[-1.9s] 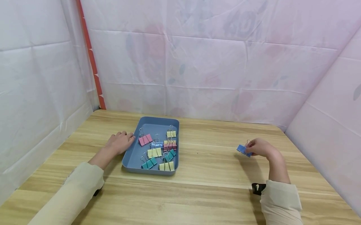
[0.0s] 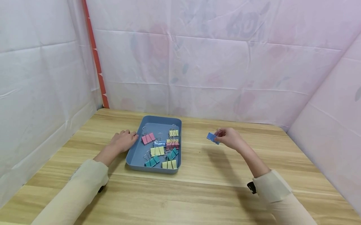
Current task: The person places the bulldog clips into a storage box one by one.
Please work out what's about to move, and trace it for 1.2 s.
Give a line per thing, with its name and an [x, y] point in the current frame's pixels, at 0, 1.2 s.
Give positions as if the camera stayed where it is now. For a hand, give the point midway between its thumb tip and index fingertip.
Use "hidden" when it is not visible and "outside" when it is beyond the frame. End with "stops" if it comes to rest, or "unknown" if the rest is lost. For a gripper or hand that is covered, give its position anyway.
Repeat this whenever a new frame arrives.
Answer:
blue bulldog clip: [213, 138] [187, 131]
right hand: [221, 139] [196, 133]

